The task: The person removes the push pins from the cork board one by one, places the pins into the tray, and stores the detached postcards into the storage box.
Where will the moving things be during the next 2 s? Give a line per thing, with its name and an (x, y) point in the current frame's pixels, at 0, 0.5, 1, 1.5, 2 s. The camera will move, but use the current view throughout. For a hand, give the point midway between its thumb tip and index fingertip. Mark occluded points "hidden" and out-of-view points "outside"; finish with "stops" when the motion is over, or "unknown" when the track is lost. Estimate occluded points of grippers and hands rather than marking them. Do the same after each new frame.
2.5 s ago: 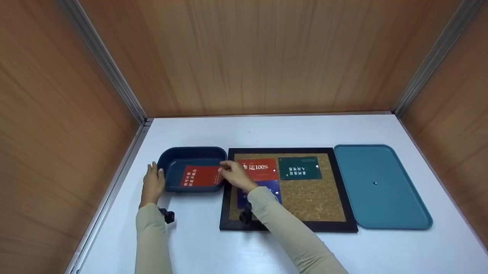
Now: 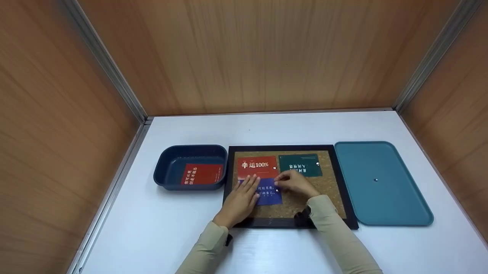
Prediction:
left hand: (255, 187) (259, 193) stops

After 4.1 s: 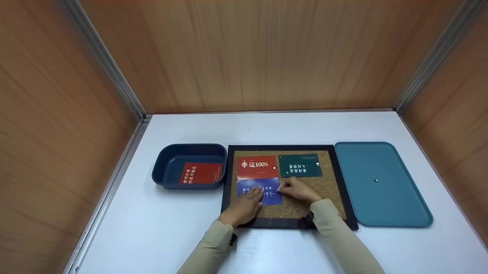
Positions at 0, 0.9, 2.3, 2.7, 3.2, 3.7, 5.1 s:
silver push pin: (278, 190) (284, 185) (337, 173) (350, 175) (363, 178) (371, 180) (379, 183)
right hand: (276, 192) (282, 188) (335, 174) (349, 177) (361, 179) (369, 184) (379, 186)

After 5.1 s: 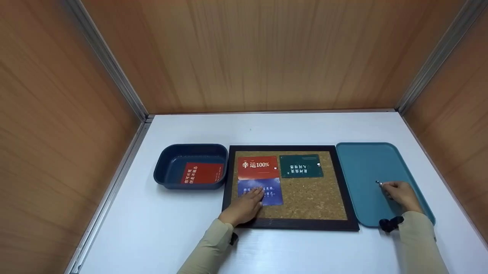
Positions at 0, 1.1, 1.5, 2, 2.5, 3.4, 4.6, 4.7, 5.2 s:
right hand: (380, 187) (380, 186) (377, 181) (368, 173) (353, 167) (319, 164) (283, 178) stops

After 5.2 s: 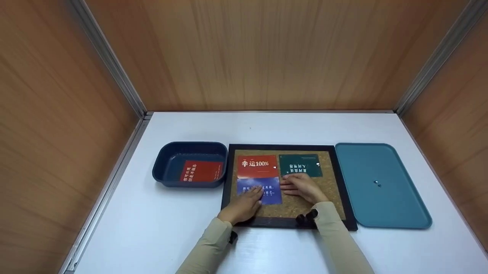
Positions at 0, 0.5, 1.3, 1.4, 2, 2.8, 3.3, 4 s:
right hand: (280, 179) (280, 178) (278, 179) (277, 179) (273, 186) stops

